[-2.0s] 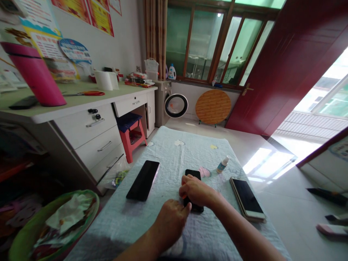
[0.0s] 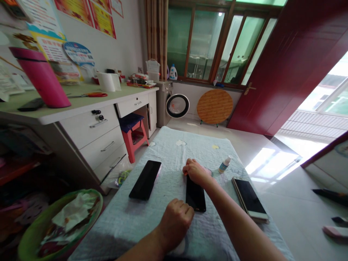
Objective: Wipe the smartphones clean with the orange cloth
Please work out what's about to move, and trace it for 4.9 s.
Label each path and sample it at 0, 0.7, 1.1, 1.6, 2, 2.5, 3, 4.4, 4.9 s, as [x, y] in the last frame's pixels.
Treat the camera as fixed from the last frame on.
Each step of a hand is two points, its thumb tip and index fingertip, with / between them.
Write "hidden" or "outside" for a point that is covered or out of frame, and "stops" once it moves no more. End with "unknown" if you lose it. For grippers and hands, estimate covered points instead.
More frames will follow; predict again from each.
orange cloth: [185, 173] [186, 176] [186, 178] [188, 168] [200, 172] [204, 178] [194, 185] [206, 194] [212, 222]
left hand: [188, 211]/[190, 218] [187, 208]/[191, 217] [188, 206]/[190, 213] [188, 207]/[193, 210] [188, 207]/[193, 212] [192, 207]/[196, 210] stops
right hand: [187, 173]/[185, 176] [187, 204]/[188, 211] [187, 177]/[185, 181] [191, 170]/[187, 170] [199, 169]/[196, 170] [204, 171]/[202, 173] [197, 184]/[193, 188] [206, 188]/[204, 190] [212, 215]/[208, 220]

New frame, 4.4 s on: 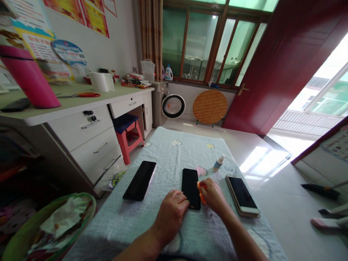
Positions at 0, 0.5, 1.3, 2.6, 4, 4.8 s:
orange cloth: [201, 192] [206, 219] [209, 216] [192, 211] hidden [206, 218]
left hand: [187, 205]/[190, 207] [185, 208]/[190, 207] [186, 207]/[191, 207] [183, 201]/[189, 193] stops
right hand: [201, 186]/[198, 188] [206, 212]/[202, 218] [207, 207]/[202, 211] [195, 208]/[192, 214] [187, 207]/[182, 209] [209, 211]/[205, 214]

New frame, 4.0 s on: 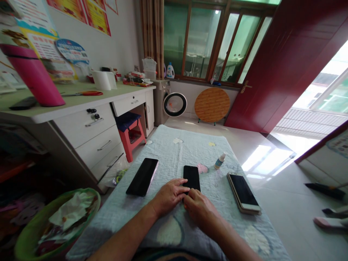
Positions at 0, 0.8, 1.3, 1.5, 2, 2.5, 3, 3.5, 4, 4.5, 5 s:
orange cloth: hidden [207, 214] [195, 193] [197, 202] [192, 169] [189, 188] [208, 205] [203, 184] [203, 183] [200, 184] [202, 181]
black smartphone with a sticker on its back: [191, 184] [191, 184] [191, 184] [191, 184] [191, 184] [191, 184] [191, 184] [192, 184] [191, 181] [187, 176] [185, 183]
left hand: [185, 197]/[192, 191] [184, 197]/[190, 191] [184, 196]/[191, 190] [184, 197]/[190, 191] [185, 201]/[189, 190] [187, 205]/[187, 177] [190, 211]/[189, 186] [192, 206]/[192, 188] [190, 201]/[194, 185] [182, 200]/[192, 180] [183, 195]/[177, 176]
right hand: [189, 203]/[184, 205] [210, 207]/[206, 210] [196, 195]/[194, 199] [200, 202]/[195, 206] [194, 168]/[191, 170] [190, 185]/[186, 189] [207, 199]/[202, 202] [203, 175]/[203, 176] [202, 175]/[202, 176] stops

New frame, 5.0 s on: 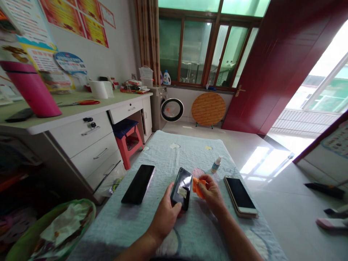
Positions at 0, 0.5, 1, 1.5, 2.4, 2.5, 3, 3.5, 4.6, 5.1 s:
orange cloth: [198, 186] [194, 185] [192, 185] [188, 187] [186, 190] [186, 191] [181, 194] [182, 194] [184, 175] [177, 178]
left hand: [180, 202]/[174, 182] [180, 210]/[177, 185] [177, 211]/[177, 193] [184, 209]/[179, 183] [178, 208]/[179, 184] [178, 207]/[178, 184] [179, 207]/[178, 184] [178, 208]/[179, 185] [178, 209]/[180, 191] [179, 207]/[177, 182]
right hand: [198, 182]/[199, 181] [193, 186]/[193, 184] [191, 186]/[192, 182] [190, 185]/[187, 190] [190, 186]/[188, 191] [188, 188]/[187, 191] [185, 196]/[180, 199] [185, 194]/[182, 197] [186, 174]/[183, 177] [179, 177]/[176, 182]

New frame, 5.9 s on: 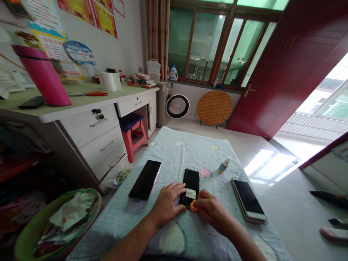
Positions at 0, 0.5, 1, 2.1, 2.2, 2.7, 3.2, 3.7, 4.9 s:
orange cloth: [194, 206] [196, 187] [199, 172] [201, 208] [200, 206] [199, 175] [195, 169] [188, 167] [186, 169]
right hand: [198, 207]/[193, 213] [200, 187]/[195, 189] [201, 171]/[199, 175] [203, 209]/[200, 217] [203, 206]/[200, 213] [201, 176]/[199, 179] [198, 170]/[193, 171] [191, 168]/[188, 170] [190, 169]/[185, 171]

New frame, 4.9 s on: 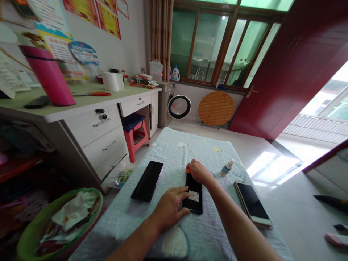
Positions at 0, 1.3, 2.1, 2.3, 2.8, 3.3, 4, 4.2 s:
orange cloth: [188, 170] [186, 178] [200, 172] [203, 174] [190, 171] [188, 184] [194, 169] [201, 171]
left hand: [188, 212]/[192, 196] [185, 211]/[188, 186] [188, 212]/[192, 193] stops
right hand: [192, 170]/[187, 172] [185, 178]/[184, 180] [201, 171]/[198, 174] [204, 173]/[202, 177] [191, 170]/[189, 174] [190, 182]/[188, 185] [197, 170]/[192, 170] [204, 172]/[200, 174]

